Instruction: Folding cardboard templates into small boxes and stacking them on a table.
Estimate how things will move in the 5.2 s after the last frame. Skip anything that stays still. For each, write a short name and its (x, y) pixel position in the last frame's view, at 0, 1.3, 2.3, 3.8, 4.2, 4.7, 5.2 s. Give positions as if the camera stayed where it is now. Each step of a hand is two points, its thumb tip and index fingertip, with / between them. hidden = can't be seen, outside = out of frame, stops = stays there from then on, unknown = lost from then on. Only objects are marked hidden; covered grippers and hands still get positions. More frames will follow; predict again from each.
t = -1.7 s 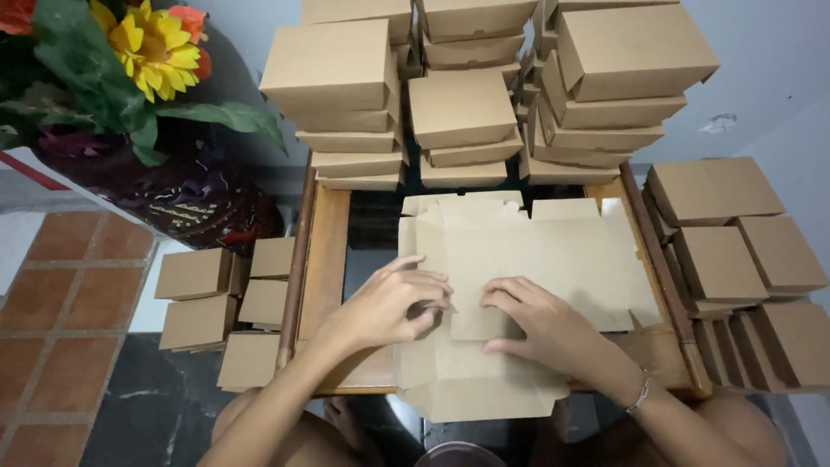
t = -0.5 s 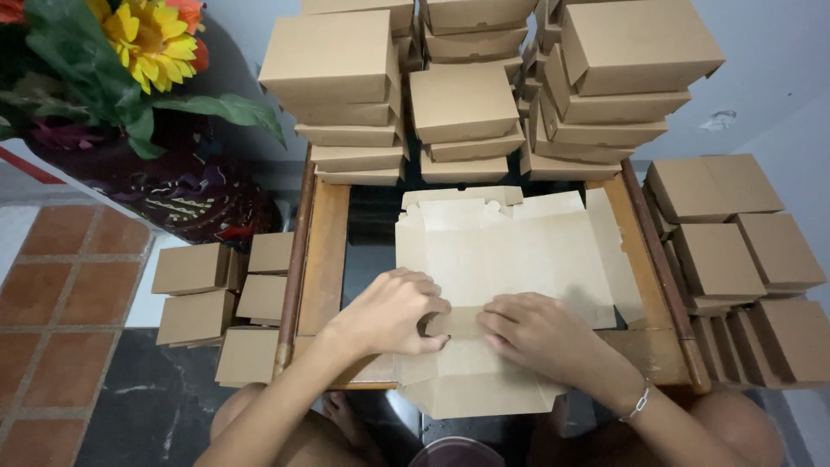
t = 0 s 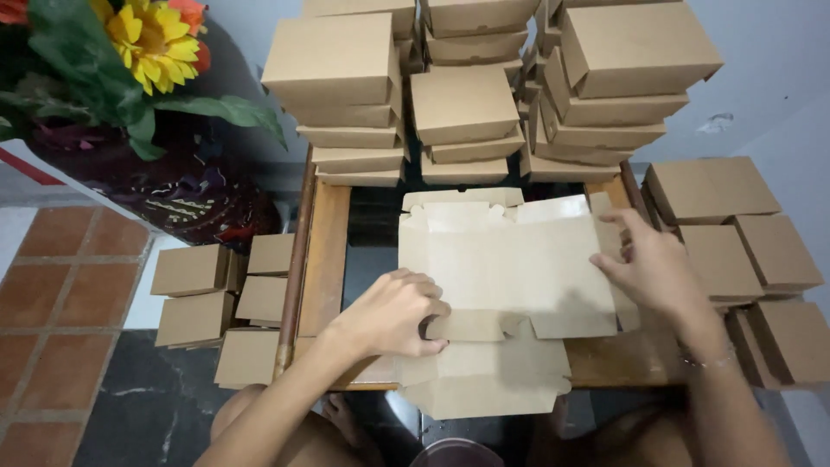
left hand: (441, 343)/(430, 324) (439, 298)/(435, 310) (429, 283)/(434, 279) (418, 294)/(439, 292) (421, 294)/(440, 288) (420, 296)/(439, 287) (411, 289)/(407, 225)
right hand: (592, 259)/(600, 220) (475, 293)/(478, 298) (483, 298)/(493, 278) (428, 305)/(463, 283) (453, 307)/(489, 284) (482, 304)/(521, 285) (491, 300)/(518, 293)

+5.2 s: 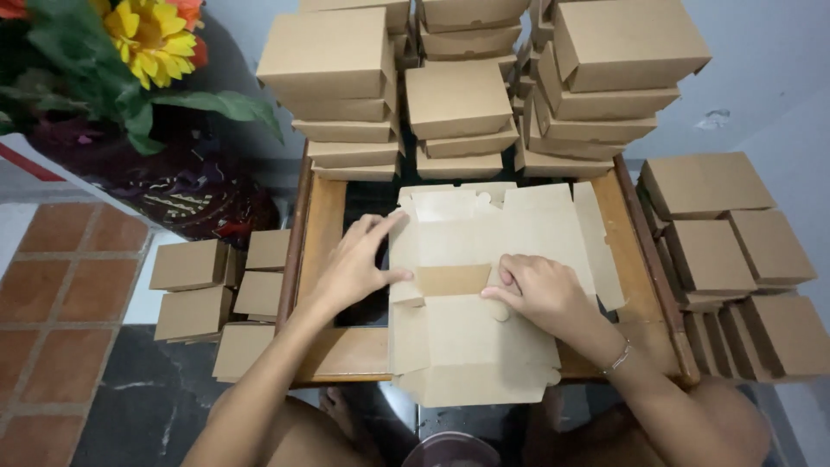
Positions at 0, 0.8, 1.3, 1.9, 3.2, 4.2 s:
flat cardboard box template: (504, 250) (498, 243) (466, 244) stops
left hand: (406, 282)/(402, 219) (395, 243)/(398, 219) (358, 252)/(342, 197) (442, 283)/(436, 308) (443, 308)/(462, 284) (444, 307)/(451, 262)
right hand: (485, 293)/(512, 286) (489, 327)/(494, 306) (467, 324)/(469, 301) (467, 297)/(469, 297) (483, 294)/(494, 289) (446, 294)/(481, 278)

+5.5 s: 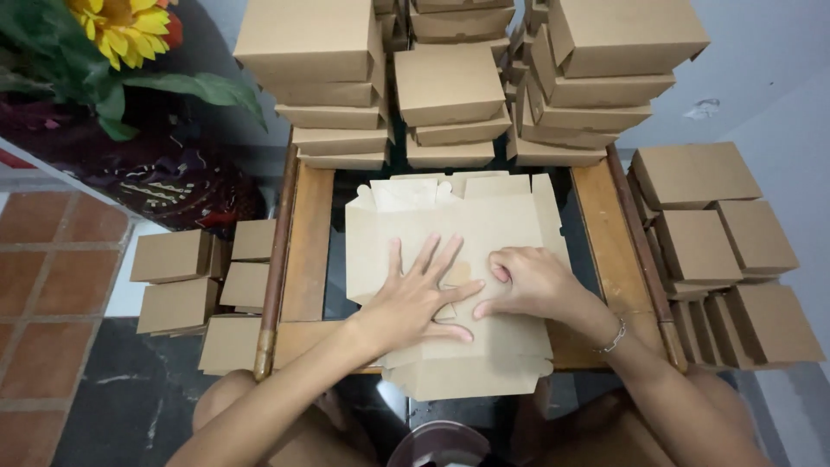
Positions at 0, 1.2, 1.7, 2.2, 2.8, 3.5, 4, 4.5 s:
flat cardboard box template: (458, 243) (431, 251) (411, 251) (406, 250) stops
left hand: (472, 346)/(483, 289) (416, 315)/(405, 309) (373, 312)/(366, 297) (443, 318)/(434, 303) (436, 289)/(429, 297) (433, 288)/(441, 284) (422, 294)/(432, 288) (418, 293)/(428, 292)
right hand: (472, 313)/(507, 283) (492, 330)/(501, 292) (480, 324)/(479, 297) (476, 320)/(478, 302) (477, 286)/(477, 291) (484, 279)/(480, 279) (483, 288)/(481, 281) (485, 286)/(496, 270)

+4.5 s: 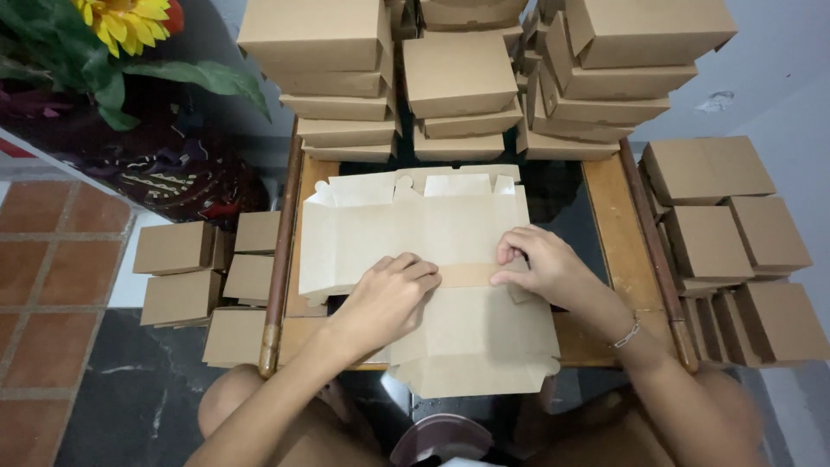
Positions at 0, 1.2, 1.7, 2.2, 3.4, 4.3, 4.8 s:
flat cardboard box template: (414, 240) (413, 238) (416, 238) (416, 239) (397, 235) stops
left hand: (424, 289)/(434, 288) (423, 287)/(433, 278) (408, 292)/(433, 273) (418, 287)/(440, 269) (428, 292)/(428, 290) (468, 320)/(461, 300) (473, 321)/(472, 289)
right hand: (492, 282)/(503, 266) (435, 281)/(441, 265) (445, 286)/(471, 262) (483, 291)/(516, 263) (494, 313)/(490, 293) (486, 298)/(485, 296) (488, 281)/(491, 283)

